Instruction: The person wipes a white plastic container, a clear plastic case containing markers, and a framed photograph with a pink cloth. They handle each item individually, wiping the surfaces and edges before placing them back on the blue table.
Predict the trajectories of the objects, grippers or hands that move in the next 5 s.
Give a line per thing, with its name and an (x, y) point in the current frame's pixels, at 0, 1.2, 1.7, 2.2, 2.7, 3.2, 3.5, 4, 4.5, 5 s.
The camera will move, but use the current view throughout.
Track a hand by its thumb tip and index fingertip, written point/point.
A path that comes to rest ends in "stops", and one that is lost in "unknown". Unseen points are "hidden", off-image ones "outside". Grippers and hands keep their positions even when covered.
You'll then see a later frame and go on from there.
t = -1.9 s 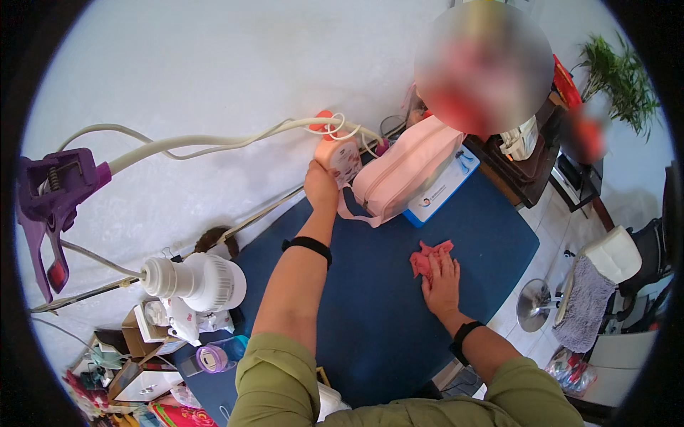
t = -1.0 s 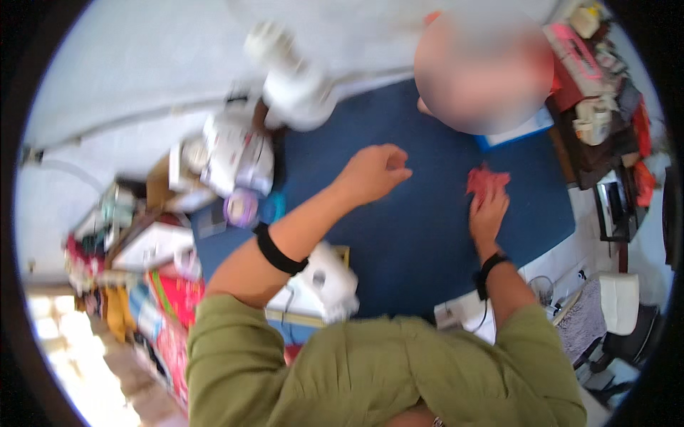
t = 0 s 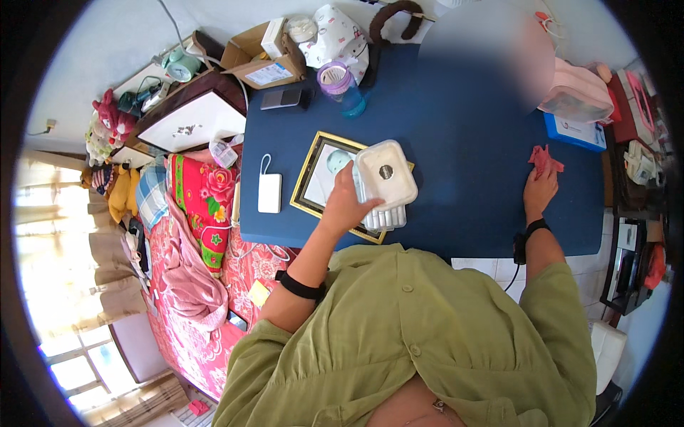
pink cloth: (545, 161) (543, 162) (543, 161) (524, 174) (433, 177) (483, 199) (434, 191) (455, 185) (448, 182) (430, 180)
white plastic container: (385, 174) (405, 134) (464, 160) (455, 207) (437, 210) (451, 201) (460, 187) (442, 195) (439, 192) (455, 185)
left hand: (381, 200)/(350, 161) (399, 150)/(375, 113) (443, 182)/(457, 135) (432, 220)/(447, 181) (435, 221)/(434, 177) (433, 224)/(436, 177) (432, 220)/(434, 179) (430, 214)/(440, 167) (428, 211)/(438, 162) (429, 214)/(439, 161)
right hand: (536, 168)/(549, 157) (535, 171)/(547, 160) (536, 171)/(546, 159) (521, 185)/(529, 173) (434, 195)/(440, 187) (487, 193)/(494, 189) (437, 197)/(438, 186) (460, 177)/(463, 162) (452, 202)/(448, 188) (432, 203)/(429, 193)

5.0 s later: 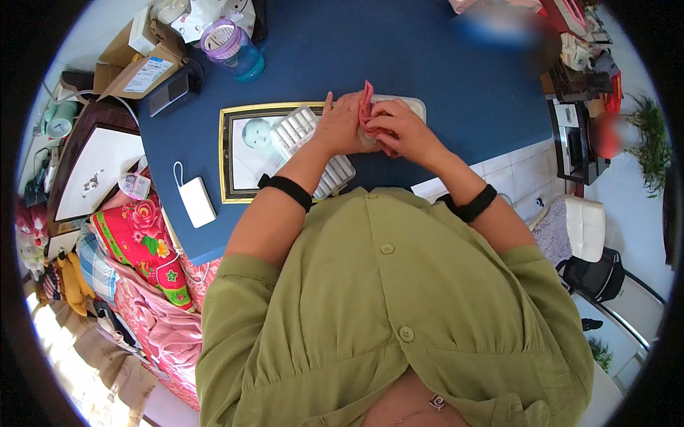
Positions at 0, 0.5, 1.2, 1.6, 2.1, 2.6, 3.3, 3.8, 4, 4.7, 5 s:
pink cloth: (368, 112) (376, 91) (425, 106) (390, 114) (367, 116) (409, 129) (429, 139) (434, 137) (438, 125) (416, 115) (460, 119)
white plastic container: (395, 109) (379, 128) (394, 123) (394, 120) (400, 113) (392, 121) (397, 123) (403, 121) (402, 119) (404, 134) (422, 131)
left hand: (377, 149)/(368, 90) (377, 146)/(367, 82) (379, 148)/(376, 92) (377, 148)/(377, 93) (376, 146)/(376, 96) (376, 148)/(375, 91) (375, 145)/(373, 92) (382, 145)/(385, 93) (389, 139)/(383, 88) (397, 150)/(395, 118) (401, 149)/(400, 119)
right hand: (379, 135)/(372, 126) (384, 108)/(379, 93) (424, 118)/(421, 104) (403, 144)/(400, 127) (384, 147)/(381, 131) (420, 153)/(416, 138) (427, 138)/(429, 131) (426, 136)/(431, 120) (430, 131)/(437, 113) (429, 140)/(426, 125) (459, 131)/(458, 120)

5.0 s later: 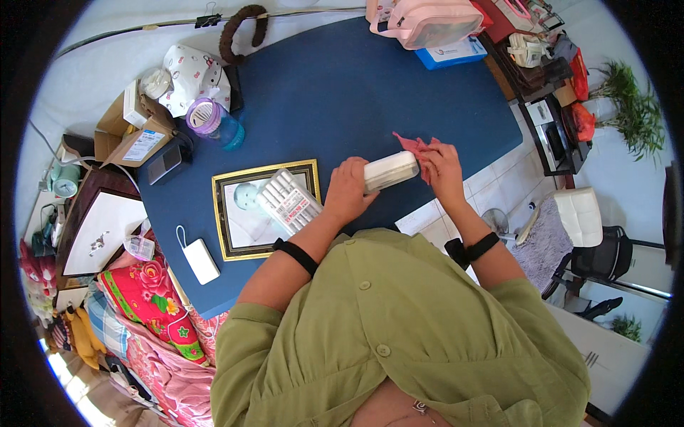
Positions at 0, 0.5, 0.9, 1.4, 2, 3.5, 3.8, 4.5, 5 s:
pink cloth: (421, 153) (383, 161) (427, 165) (405, 154) (407, 124) (354, 50) (243, 69) (283, 61) (224, 141)
white plastic container: (389, 172) (376, 179) (390, 171) (399, 171) (343, 138) (245, 153) (233, 165) (215, 146) (180, 146)
left hand: (374, 192)/(367, 165) (372, 192)/(363, 164) (378, 191)/(371, 162) (386, 190)/(384, 163) (324, 132)/(340, 130) (191, 198)/(204, 146) (171, 209)/(192, 158) (157, 204)/(196, 145) (148, 203)/(179, 141)
right hand: (422, 163)/(419, 154) (398, 181)/(393, 169) (429, 161)/(430, 154) (412, 166)/(409, 165) (414, 125)/(412, 118) (381, 29)/(341, 14) (285, 102)/(273, 73) (272, 67)/(247, 32) (256, 191)/(217, 181)

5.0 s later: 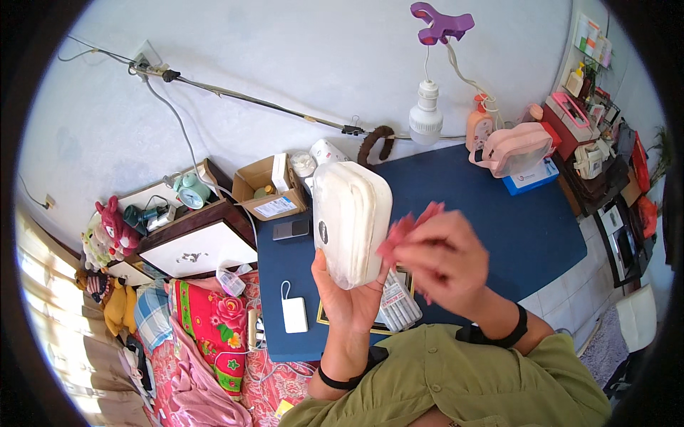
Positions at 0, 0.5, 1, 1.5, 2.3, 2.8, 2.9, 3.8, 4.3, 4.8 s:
pink cloth: (404, 232) (378, 279) (431, 234) (430, 234) (415, 239) (411, 237) (396, 255) (446, 248) (421, 241) (450, 235)
white plastic container: (352, 224) (349, 218) (377, 235) (386, 252) (393, 256) (393, 261) (386, 248) (384, 243) (391, 243) (375, 233)
left hand: (318, 248)/(350, 220) (319, 250)/(354, 222) (381, 259)/(349, 233) (398, 279)/(362, 241) (406, 271)/(376, 241) (411, 272)/(380, 240) (408, 272)/(379, 241) (363, 257)/(355, 240) (369, 245)/(370, 232) (340, 242)/(354, 233)
right hand: (408, 259)/(402, 247) (384, 303)/(375, 297) (432, 249)/(430, 227) (434, 238)/(427, 221) (418, 251)/(410, 233) (417, 254)/(406, 238) (411, 269)/(398, 252) (447, 239)/(442, 229) (427, 251)/(418, 241) (455, 241)/(447, 235)

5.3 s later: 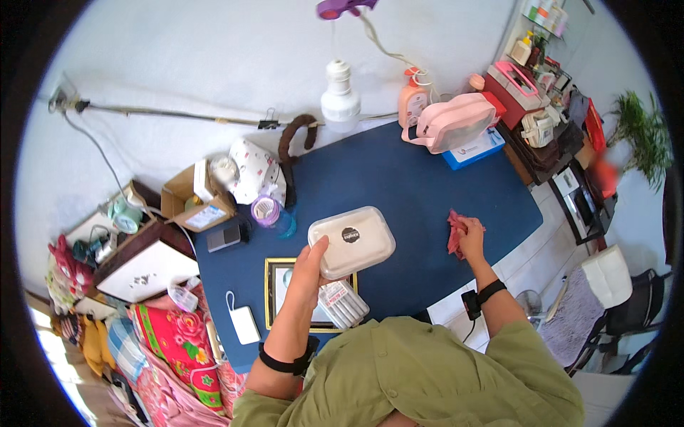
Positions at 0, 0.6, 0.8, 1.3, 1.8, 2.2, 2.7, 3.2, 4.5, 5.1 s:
pink cloth: (456, 233) (462, 216) stops
white plastic container: (352, 241) (371, 173) (374, 154) (373, 136) (389, 129) stops
clear marker case: (342, 302) (342, 302) (342, 302) (342, 302) (342, 302) (342, 302) (342, 302) (343, 286) (350, 273) (349, 273)
left hand: (325, 236)/(332, 236) (360, 169)/(355, 176) (363, 152)/(360, 162) (363, 138)/(355, 145) (380, 140)/(376, 142) (334, 177)/(337, 176) (305, 303)/(300, 301) (337, 293)/(320, 294) (326, 265)/(324, 263) (334, 268)/(332, 268)

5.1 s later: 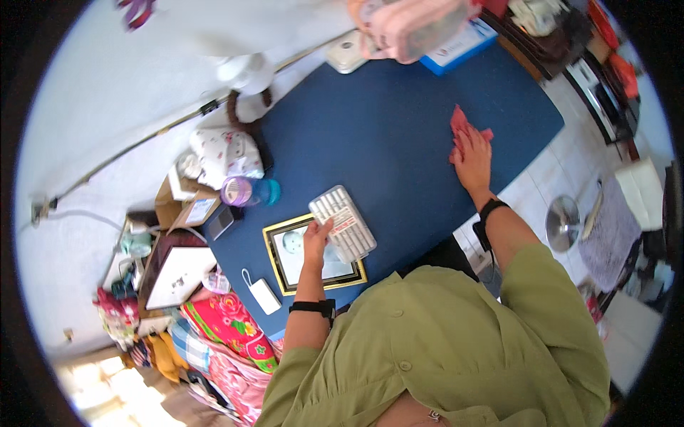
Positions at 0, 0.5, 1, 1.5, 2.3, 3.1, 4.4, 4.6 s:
pink cloth: (462, 128) (460, 127) (459, 144) (443, 124) outside (323, 302) (396, 372) (341, 332)
clear marker case: (342, 223) (344, 222) (321, 329) outside hidden (427, 354) outside (390, 415)
left hand: (330, 218)/(330, 218) (338, 212)/(336, 214) (290, 312)/(305, 282) (387, 356)/(313, 347) (413, 387)/(348, 393) (289, 287)/(315, 224) (270, 366)/(292, 283) (303, 360)/(322, 277)
right hand: (459, 147)/(463, 131) (458, 147)/(462, 129) (467, 166)/(461, 148) (443, 120)/(431, 105) (436, 410)/outside (346, 279)/(287, 280) (443, 354)/(429, 381) (397, 325)/(380, 350)

